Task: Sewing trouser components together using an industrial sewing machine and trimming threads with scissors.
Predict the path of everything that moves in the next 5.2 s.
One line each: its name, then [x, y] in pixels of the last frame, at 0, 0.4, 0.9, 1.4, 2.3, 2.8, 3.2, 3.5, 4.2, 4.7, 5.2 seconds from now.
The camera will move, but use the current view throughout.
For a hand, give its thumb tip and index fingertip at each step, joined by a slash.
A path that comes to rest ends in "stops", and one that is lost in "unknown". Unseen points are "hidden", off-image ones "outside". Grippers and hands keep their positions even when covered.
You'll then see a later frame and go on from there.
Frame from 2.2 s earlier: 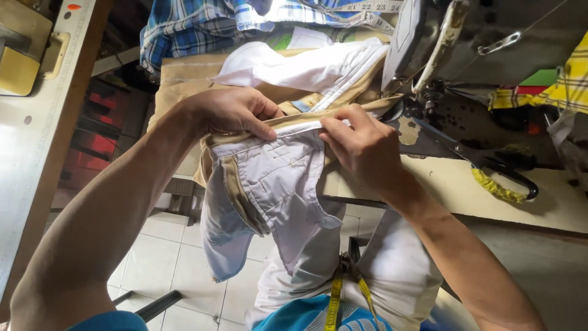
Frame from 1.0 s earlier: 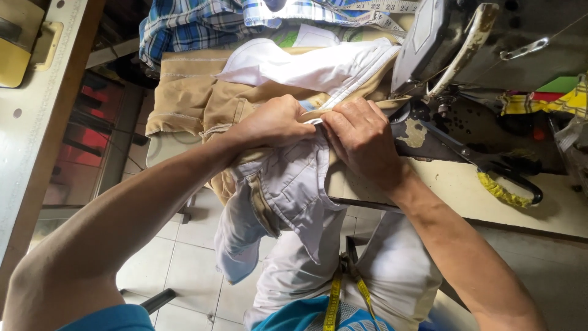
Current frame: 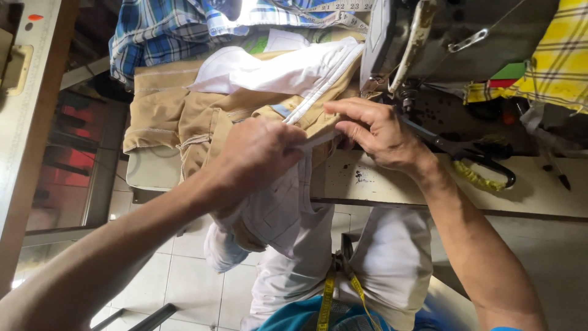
khaki trousers with white pocket lining: [250, 127] [256, 129] [255, 132] [256, 136] [271, 143] [271, 138] [269, 138] [266, 136] [263, 144] stops
left hand: [302, 158]/[300, 154] [316, 156]/[303, 165] [306, 156]/[296, 164] [296, 143]/[295, 147] [371, 212]/[368, 200] [359, 140]/[353, 137] [344, 140]/[363, 129] [342, 141]/[362, 130] [338, 156]/[364, 137] [336, 156]/[361, 137] [331, 156]/[361, 136]
right hand: [339, 122]/[324, 110] [345, 137]/[336, 134] [350, 138]/[335, 138] [340, 139]/[333, 134] [371, 184]/[369, 164] [367, 181]/[372, 164] [361, 153]/[366, 149] [355, 152]/[365, 139] [373, 115]/[376, 110] [376, 133]/[380, 135] [387, 91]/[390, 92]

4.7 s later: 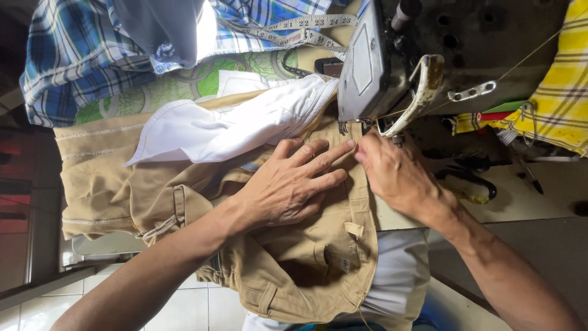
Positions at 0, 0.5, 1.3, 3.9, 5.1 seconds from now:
khaki trousers with white pocket lining: [239, 191] [239, 191] [247, 188] [251, 188] [249, 181]
left hand: [323, 194]/[347, 172] [317, 193]/[346, 169] [322, 188]/[345, 161] [321, 185]/[345, 156] [323, 179]/[344, 154]
right hand: [358, 158]/[361, 157] [366, 116]/[369, 116] [353, 177]/[351, 136] unknown

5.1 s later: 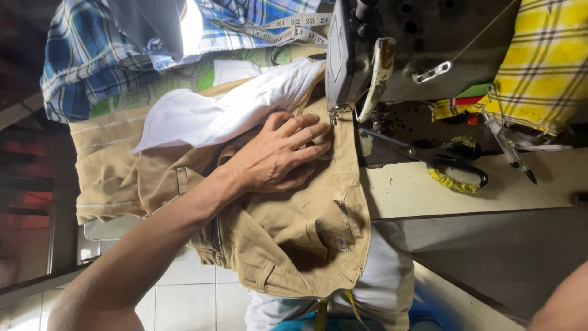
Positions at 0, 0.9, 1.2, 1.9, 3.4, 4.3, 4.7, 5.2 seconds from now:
left hand: [311, 171]/[330, 147] [314, 169]/[330, 146] [314, 165]/[330, 142] [311, 157]/[328, 131] [289, 180]/[298, 165] [321, 192]/[344, 171] [325, 188]/[340, 171] [320, 188]/[337, 171]

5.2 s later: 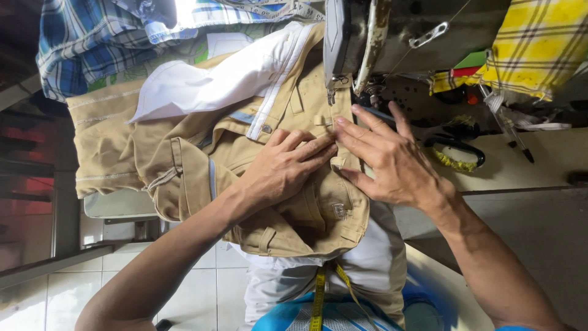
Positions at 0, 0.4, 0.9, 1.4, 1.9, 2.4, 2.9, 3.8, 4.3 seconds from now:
khaki trousers with white pocket lining: [239, 147] [238, 148] [240, 147] [242, 146] [241, 144] [239, 135] [241, 127] [242, 119] [239, 118]
left hand: [317, 165]/[335, 148] [327, 157]/[336, 138] [332, 120]/[326, 111] [323, 145]/[334, 130] [317, 154]/[335, 133] [317, 150]/[331, 133] [315, 142]/[332, 122] [315, 128]/[329, 105] [308, 127]/[321, 107]
right hand: [337, 173]/[336, 131] [344, 168]/[336, 135] [344, 169]/[342, 138] [344, 170]/[339, 135] [338, 175]/[336, 131] [335, 172]/[334, 129] [335, 162]/[334, 119] [333, 149]/[336, 107] [334, 149]/[338, 119]

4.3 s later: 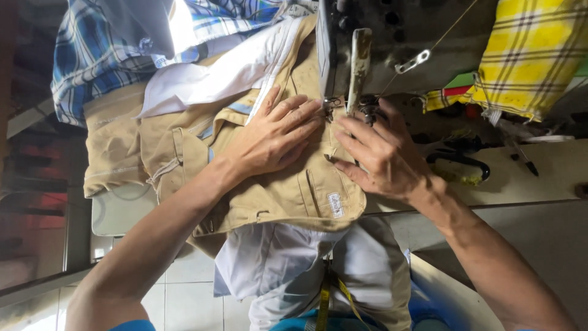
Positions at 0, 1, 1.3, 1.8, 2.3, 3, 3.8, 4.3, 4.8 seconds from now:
khaki trousers with white pocket lining: [237, 134] [228, 143] [234, 146] [224, 152] [222, 149] [217, 150] [220, 142] stops
left hand: [306, 140]/[319, 121] [357, 248]/[338, 193] [344, 232]/[346, 226] [276, 187]/[251, 198] [263, 176]/[251, 173] [271, 188]/[266, 187] [299, 134]/[293, 134] [293, 124]/[287, 136] [291, 128]/[288, 138]
right hand: [331, 163]/[335, 132] [341, 182]/[327, 169] [357, 181]/[328, 170] [347, 148]/[341, 128] [309, 140]/[306, 139] [308, 127]/[296, 124] [310, 128]/[307, 125] [311, 136]/[309, 136] [312, 134]/[310, 138]

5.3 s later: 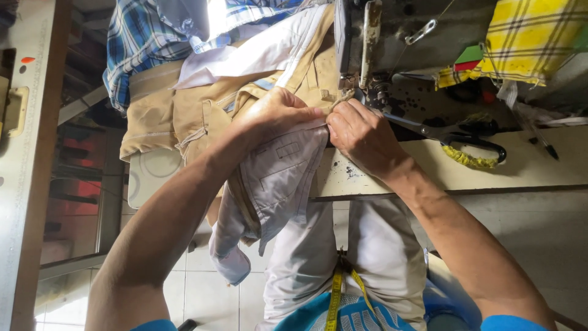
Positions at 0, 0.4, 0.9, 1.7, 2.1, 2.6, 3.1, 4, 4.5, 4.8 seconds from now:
left hand: [317, 115]/[310, 126] [318, 126]/[312, 125] [322, 133]/[322, 137] [323, 130]/[321, 129] [328, 135]/[339, 116] [330, 135]/[341, 114] [321, 130]/[325, 119] [314, 137]/[310, 129] [321, 122]/[317, 129] [324, 126]/[317, 131]
right hand: [329, 121]/[333, 125] [349, 111]/[345, 106] [341, 114]/[331, 101] [346, 113]/[343, 106] [336, 110]/[342, 116] [344, 110]/[347, 116] [342, 113]/[346, 119] [337, 118]/[338, 120] [334, 107]/[325, 99] [340, 110]/[332, 109]

